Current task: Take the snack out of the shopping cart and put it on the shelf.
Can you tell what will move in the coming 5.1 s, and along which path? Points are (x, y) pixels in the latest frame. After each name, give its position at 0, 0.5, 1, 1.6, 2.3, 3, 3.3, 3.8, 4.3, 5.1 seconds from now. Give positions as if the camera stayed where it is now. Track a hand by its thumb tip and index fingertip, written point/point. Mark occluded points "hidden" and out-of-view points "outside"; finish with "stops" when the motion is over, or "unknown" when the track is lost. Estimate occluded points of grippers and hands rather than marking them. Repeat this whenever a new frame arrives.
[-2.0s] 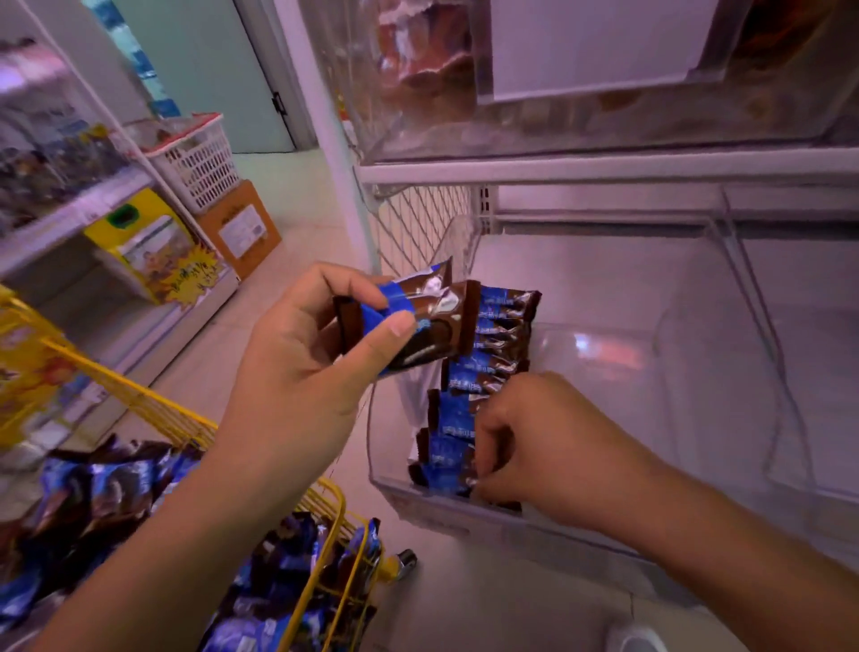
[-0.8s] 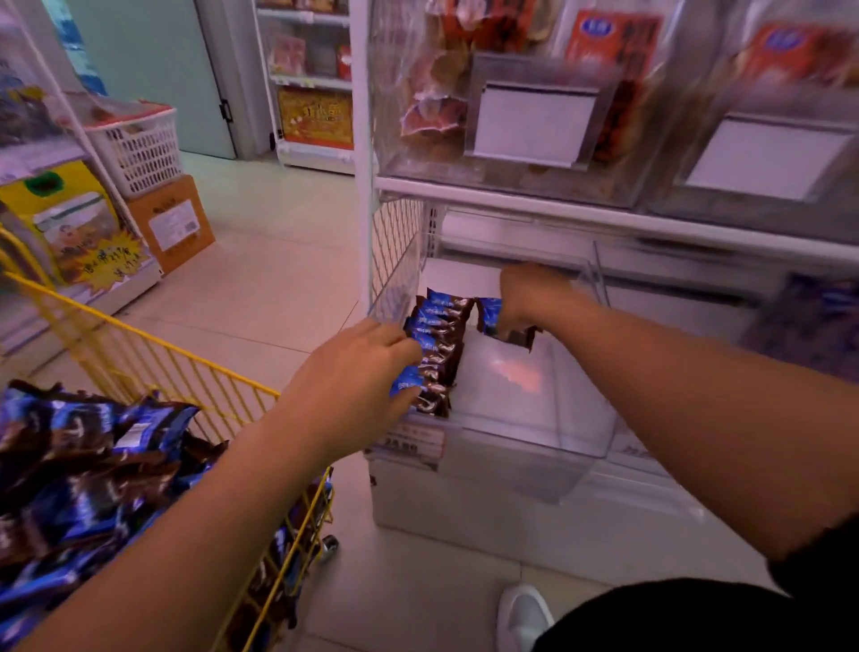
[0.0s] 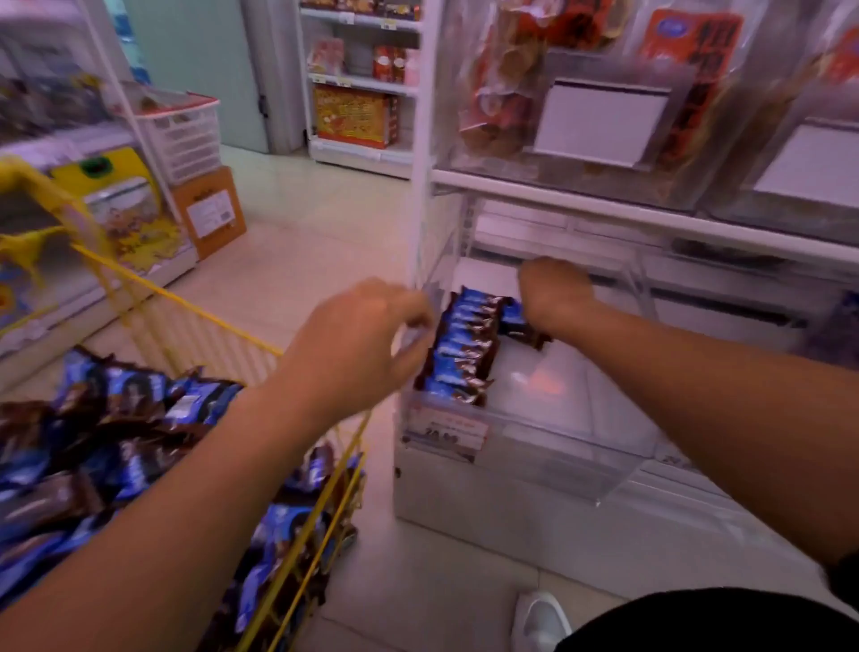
bunch of blue and brown snack packets: hidden (183, 520) (197, 510) (183, 518) (267, 350) (416, 315) (428, 314) (422, 320) (435, 359) (553, 323)
left hand: (435, 335)/(430, 329) (154, 525)/(151, 467) (60, 558)/(91, 494) (67, 574)/(131, 497) (195, 326)/(209, 332) (399, 313)/(413, 310) (415, 316)/(423, 297) (431, 344)/(413, 288) (437, 281)/(437, 297) (491, 357)/(489, 363)
right hand: (534, 307)/(536, 289) (198, 560)/(179, 429) (207, 536)/(197, 458) (186, 534)/(174, 492) (306, 345)/(294, 332) (467, 330)/(462, 273) (496, 313)/(473, 290) (474, 354)/(459, 302) (456, 366)/(430, 315) (552, 348)/(558, 303)

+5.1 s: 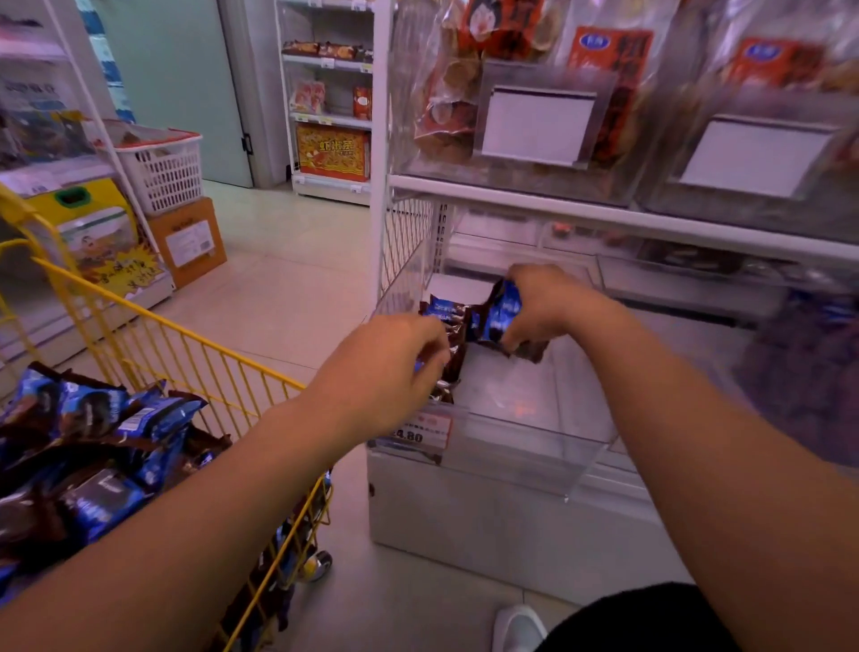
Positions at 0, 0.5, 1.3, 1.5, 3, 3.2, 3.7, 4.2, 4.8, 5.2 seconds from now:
bunch of blue and brown snack packets: (507, 320) (486, 343) (478, 350) stops
bunch of blue and brown snack packets: hidden hidden hidden hidden (127, 427) (184, 337) (374, 315) (438, 318) (430, 349) (422, 368)
left hand: (444, 351)/(443, 357) (442, 373)/(418, 391) (443, 378)/(419, 397) (445, 373)/(424, 391) (81, 411)/(87, 408) (127, 313)/(149, 323) (319, 298)/(313, 314) (404, 304)/(449, 335) (417, 330)/(443, 351) (433, 362)/(454, 373)
right hand: (511, 347)/(515, 304) (490, 373)/(493, 317) (479, 313)/(470, 323) (484, 296)/(480, 314) (137, 437)/(144, 397) (224, 331)/(217, 318) (377, 299)/(370, 292) (473, 272)/(458, 287) (475, 359)/(453, 293) (450, 383)/(426, 265)

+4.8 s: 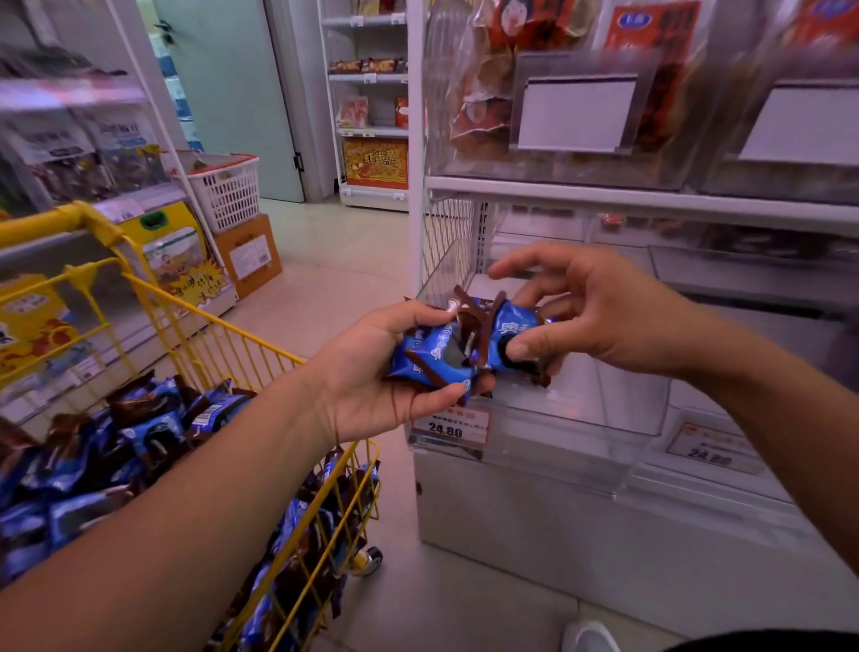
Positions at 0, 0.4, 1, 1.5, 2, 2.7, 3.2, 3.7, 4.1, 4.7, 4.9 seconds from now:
bunch of blue and brown snack packets: (470, 345) (461, 363) (486, 370) (539, 340) (525, 374) (514, 373) (477, 387) hidden hidden hidden hidden
bunch of blue and brown snack packets: hidden hidden hidden hidden hidden hidden hidden (149, 430) (165, 426) (201, 436) (213, 421)
left hand: (455, 326)/(483, 347) (471, 355)/(494, 368) (471, 281)/(506, 375) (470, 332)/(464, 338) (481, 374)/(467, 389) (477, 366)/(471, 379) (191, 438)/(142, 408) (129, 469)/(113, 415) (160, 456)/(157, 403) (161, 411)/(152, 418) (137, 386)/(134, 407)
right hand: (514, 353)/(491, 288) (489, 376)/(463, 261) (498, 408)/(470, 348) (511, 355)/(546, 335) (510, 405)/(535, 332) (518, 405)/(516, 362) (227, 505)/(215, 428) (223, 474)/(172, 393) (188, 443)/(178, 421) (207, 417)/(191, 406) (231, 394)/(224, 380)

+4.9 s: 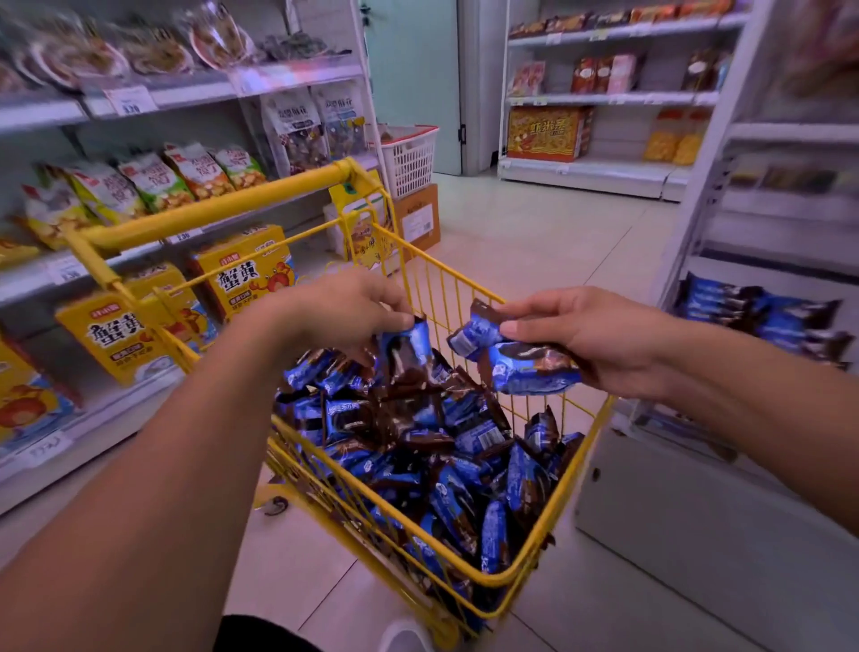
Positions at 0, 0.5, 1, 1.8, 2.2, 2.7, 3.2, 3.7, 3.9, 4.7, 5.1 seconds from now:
bunch of blue and brown snack packets: (476, 359) (696, 292) (830, 310) outside (858, 311) outside outside (801, 398) (810, 410) stops
left hand: (409, 317)/(405, 336) (641, 269)/(678, 248) (767, 266)/(757, 254) (837, 314)/outside outside/(844, 267) (852, 273)/outside (790, 269)/(795, 272) (786, 345)/(770, 374) (809, 358)/(793, 374) (590, 262)/(553, 297) (458, 472)/(439, 418)
right hand: (499, 337)/(484, 324) (737, 307)/(739, 245) outside outside/(856, 286) outside outside (829, 361)/(845, 368) (763, 395)/(764, 395) (826, 352)/(850, 363) (641, 346)/(658, 372) (522, 529)/(494, 446)

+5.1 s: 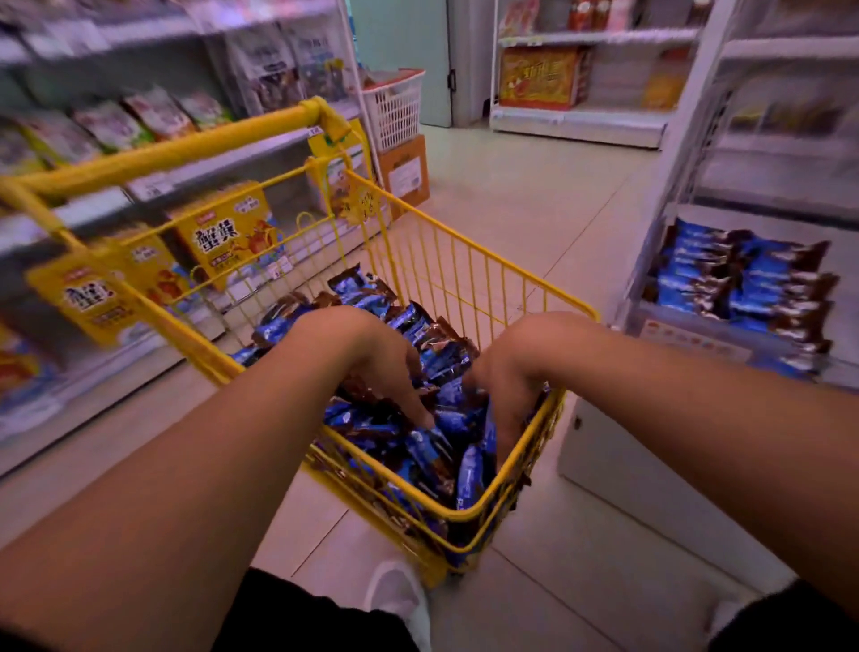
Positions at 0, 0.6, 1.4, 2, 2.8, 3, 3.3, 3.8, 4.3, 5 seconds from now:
bunch of blue and brown snack packets: hidden (414, 341) (390, 326) (446, 324) (559, 253) (630, 226) (703, 224) (804, 218) (810, 248) outside
left hand: (435, 419)/(420, 369) (419, 338)/(413, 321) (383, 309)/(352, 271) (444, 287)/(433, 296) (557, 279)/(556, 208) (643, 203)/(636, 183) (718, 149)/(689, 173) (842, 210)/outside outside/(831, 239) outside
right hand: (497, 470)/(474, 396) (443, 418)/(453, 400) (437, 382)/(464, 376) (447, 332)/(466, 336) (557, 230)/(550, 250) (637, 203)/(632, 210) (795, 149)/(726, 206) outside/(851, 144) outside (851, 279)/outside

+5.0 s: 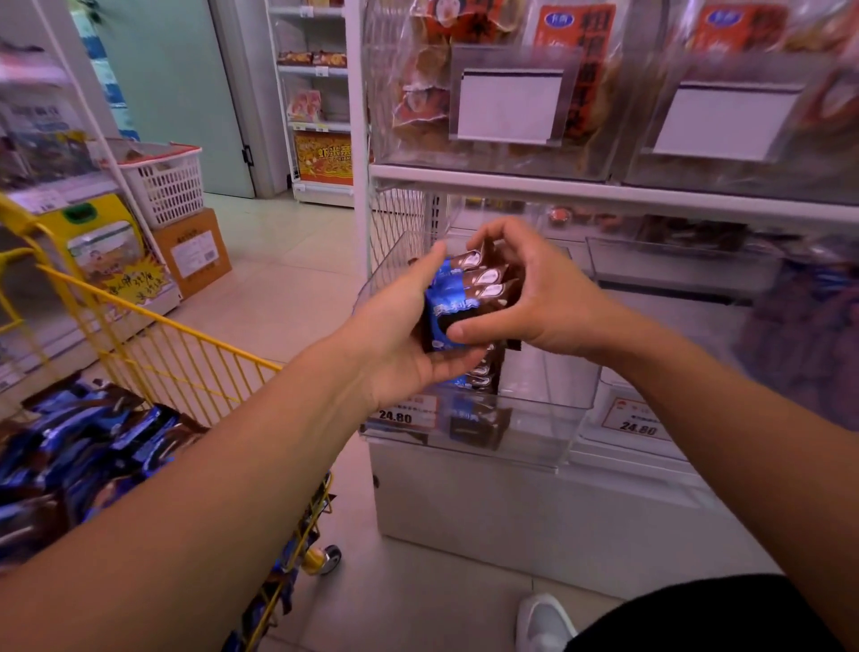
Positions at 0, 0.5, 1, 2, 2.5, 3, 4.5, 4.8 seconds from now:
bunch of blue and brown snack packets: (468, 298) (517, 297) (524, 328) hidden hidden hidden hidden hidden
bunch of blue and brown snack packets: hidden hidden hidden hidden (144, 599) (145, 580) (385, 313) (405, 324)
left hand: (455, 248)/(483, 292) (445, 304)/(443, 288) (444, 351)/(441, 344) (212, 345)/(202, 348) (23, 614)/(95, 525) (13, 602)/(97, 544) (344, 279)/(352, 294) (401, 274)/(403, 283)
right hand: (456, 339)/(471, 257) (510, 319)/(513, 282) (514, 343)/(511, 305) (221, 414)/(256, 408) (208, 633)/(132, 592) (187, 641)/(98, 619) (426, 321)/(409, 323) (435, 315)/(429, 321)

